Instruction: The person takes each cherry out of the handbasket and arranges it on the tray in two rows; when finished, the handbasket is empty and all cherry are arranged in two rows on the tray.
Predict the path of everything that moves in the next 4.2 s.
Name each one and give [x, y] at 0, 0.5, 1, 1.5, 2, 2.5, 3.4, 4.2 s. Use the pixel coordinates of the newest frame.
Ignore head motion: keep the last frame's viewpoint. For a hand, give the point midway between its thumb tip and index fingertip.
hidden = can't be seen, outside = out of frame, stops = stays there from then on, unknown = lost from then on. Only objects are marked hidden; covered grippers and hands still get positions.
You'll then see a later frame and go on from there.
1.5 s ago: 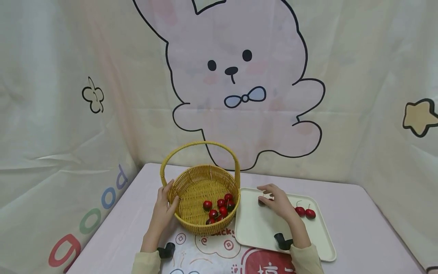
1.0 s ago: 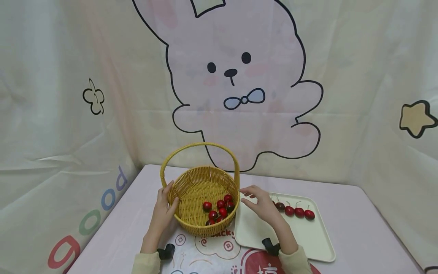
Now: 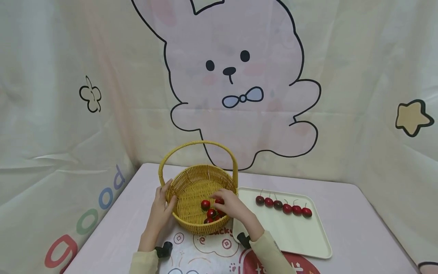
red cherry: [205, 205] [205, 205] [204, 205] [204, 205] [204, 202] [203, 198] [214, 194] [230, 186]
right hand: [213, 203] [208, 203] [205, 205] [205, 208] [204, 204] [203, 200] [215, 197] [232, 188]

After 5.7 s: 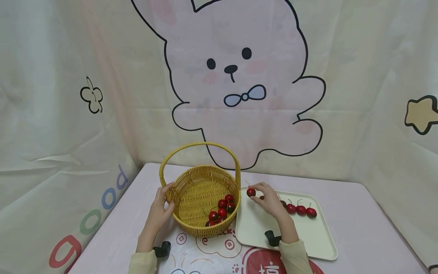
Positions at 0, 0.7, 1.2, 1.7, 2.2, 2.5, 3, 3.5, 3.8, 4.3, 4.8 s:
right hand: [253, 194] [256, 197] [256, 198] [256, 197] [253, 193] [248, 189] [233, 196] [219, 206] [213, 213] [210, 221] [209, 225]

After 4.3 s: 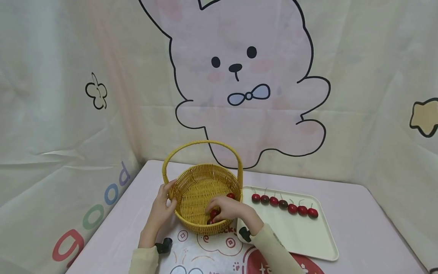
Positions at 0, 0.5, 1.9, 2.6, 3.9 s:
dark red cherry: [210, 221] [209, 222] [207, 202] [212, 197] [238, 202]
right hand: [212, 219] [211, 223] [207, 203] [213, 200] [239, 204]

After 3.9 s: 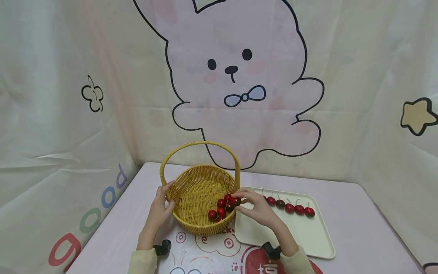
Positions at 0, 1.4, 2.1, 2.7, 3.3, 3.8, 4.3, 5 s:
dark red cherry: [236, 202] [253, 213] [251, 216] stops
right hand: [237, 204] [255, 217] [254, 219] [256, 218] [249, 210] [236, 207] [221, 209] [214, 214]

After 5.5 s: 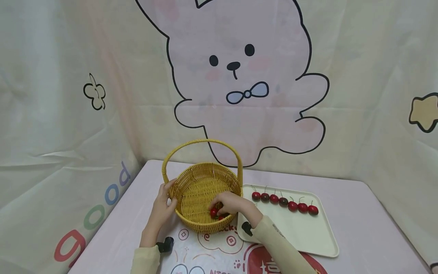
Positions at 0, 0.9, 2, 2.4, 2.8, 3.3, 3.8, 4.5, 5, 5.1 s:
red cherry: [214, 212] [209, 201] [220, 199] [228, 200] [240, 202] [252, 205] [260, 209] [266, 215] stops
right hand: [216, 214] [210, 203] [220, 202] [229, 203] [242, 205] [254, 207] [262, 211] [268, 217] stops

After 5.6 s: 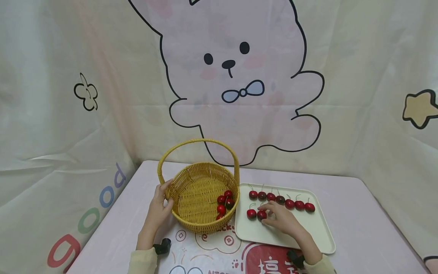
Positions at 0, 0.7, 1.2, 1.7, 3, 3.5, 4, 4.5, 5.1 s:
bright red cherry: [221, 209] [221, 209] [221, 209] [221, 209] [221, 209] [221, 209] [220, 210] [217, 208] [216, 200]
right hand: [264, 217] [263, 214] [257, 212] [245, 212] [223, 206] [222, 209] [222, 211] [218, 211] [215, 203]

